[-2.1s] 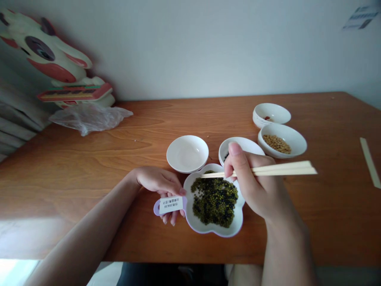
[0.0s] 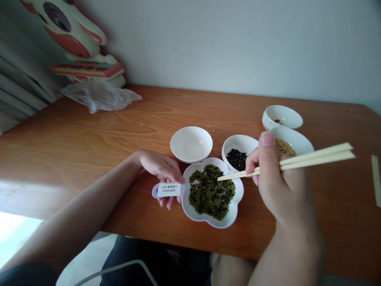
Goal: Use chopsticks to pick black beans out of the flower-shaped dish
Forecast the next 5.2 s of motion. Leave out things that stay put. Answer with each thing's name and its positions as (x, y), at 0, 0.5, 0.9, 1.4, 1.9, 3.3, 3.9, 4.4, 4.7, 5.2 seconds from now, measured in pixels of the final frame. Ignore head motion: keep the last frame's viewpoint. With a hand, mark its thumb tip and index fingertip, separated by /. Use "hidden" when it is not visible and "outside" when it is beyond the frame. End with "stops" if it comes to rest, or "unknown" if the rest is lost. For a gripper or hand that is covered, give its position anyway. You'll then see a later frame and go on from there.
pair of light wooden chopsticks: (286, 164) (284, 165) (290, 173) (289, 175) (275, 176) (358, 191) (316, 189) (294, 183) (290, 183) (289, 181)
left hand: (185, 183)/(180, 198) (184, 183)/(177, 202) (186, 183)/(175, 209) (187, 182)/(175, 210) (186, 181)/(179, 209) (183, 181)/(176, 210) (184, 181)/(179, 207) stops
right hand: (262, 137)/(251, 177) (260, 138)/(249, 177) (286, 137)/(254, 178) (277, 145)/(243, 179) (264, 148)/(236, 181) outside/(324, 174) (309, 151)/(260, 188) (278, 151)/(254, 186) (274, 152)/(251, 185) (272, 151)/(250, 184)

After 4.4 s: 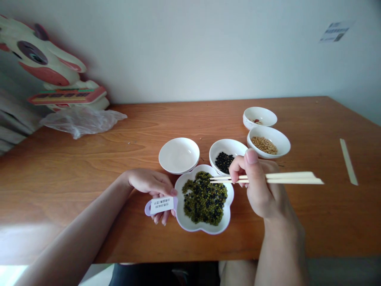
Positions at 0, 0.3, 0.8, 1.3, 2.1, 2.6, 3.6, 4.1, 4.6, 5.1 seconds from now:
pair of light wooden chopsticks: (266, 179) (264, 179) (263, 177) (290, 179) (265, 177) (245, 177) (280, 171) (282, 177) (247, 179) (246, 180)
right hand: (248, 153)/(238, 187) (245, 154)/(235, 186) (244, 153)/(235, 186) (332, 149)/(264, 172) (253, 149)/(233, 184) (227, 153)/(221, 185) (361, 159)/(281, 174) (332, 147)/(266, 178) (225, 154)/(218, 185) (224, 156)/(218, 186)

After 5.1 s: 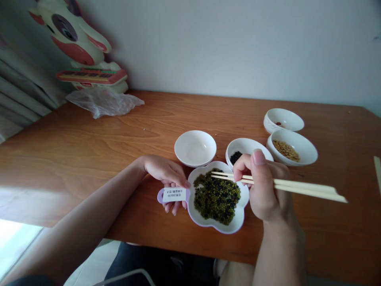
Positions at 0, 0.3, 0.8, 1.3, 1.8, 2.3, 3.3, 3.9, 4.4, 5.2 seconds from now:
pair of light wooden chopsticks: (279, 184) (278, 186) (272, 184) (276, 184) (298, 177) (304, 177) (290, 182) (299, 181) (298, 180) (297, 213)
left hand: (191, 185)/(183, 214) (191, 187)/(181, 213) (191, 187)/(181, 218) (191, 187)/(183, 218) (191, 186)/(180, 214) (194, 187)/(181, 209) (192, 188)/(182, 208) (190, 191)/(184, 203) (192, 179)/(188, 207) (194, 182)/(187, 207)
right hand: (256, 154)/(240, 186) (251, 155)/(239, 188) (246, 154)/(235, 187) (248, 154)/(235, 186) outside/(295, 174) outside/(304, 179) (287, 149)/(257, 186) (289, 149)/(256, 185) (300, 148)/(252, 183) (313, 189)/(279, 212)

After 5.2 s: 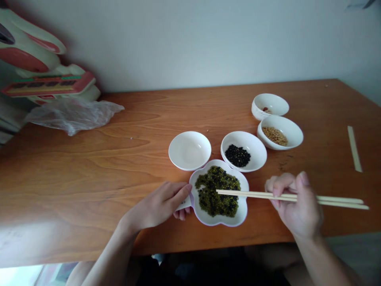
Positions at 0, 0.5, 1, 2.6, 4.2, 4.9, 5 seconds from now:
pair of light wooden chopsticks: (292, 198) (297, 193) (323, 181) (281, 182) (289, 184) stops
left hand: (195, 186)/(193, 210) (195, 185)/(193, 209) (195, 186)/(193, 210) (194, 190)/(198, 192) unknown
right hand: (303, 175)/(277, 199) (313, 171)/(281, 197) (290, 166)/(284, 186) (293, 164)/(266, 186) (316, 162)/(264, 186) (304, 168)/(261, 188) (306, 170)/(261, 188)

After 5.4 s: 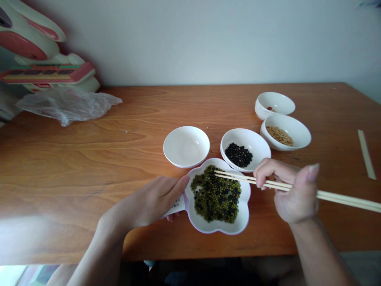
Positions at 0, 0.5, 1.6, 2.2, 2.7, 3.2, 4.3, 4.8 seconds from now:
pair of light wooden chopsticks: (298, 189) (299, 193) (297, 192) (300, 193) (311, 171) (304, 189) (292, 192) (291, 193)
right hand: (316, 168)/(261, 190) (304, 170)/(258, 190) (303, 170)/(256, 190) (306, 170)/(258, 192) outside/(320, 182) (380, 168)/(284, 191) (310, 172)/(257, 192) (303, 172)/(255, 193)

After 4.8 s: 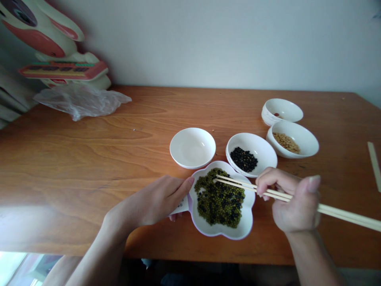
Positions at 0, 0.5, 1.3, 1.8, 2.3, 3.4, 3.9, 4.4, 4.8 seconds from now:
pair of light wooden chopsticks: (299, 202) (299, 201) (300, 202) (309, 205) (306, 203) (309, 205) (303, 206) (306, 210) (310, 212)
right hand: (313, 181)/(260, 199) (327, 182)/(263, 199) (320, 182)/(261, 200) (321, 183)/(264, 202) (321, 181)/(264, 201) (321, 186)/(269, 201) (306, 185)/(262, 201) (300, 185)/(261, 203) (309, 189)/(264, 206)

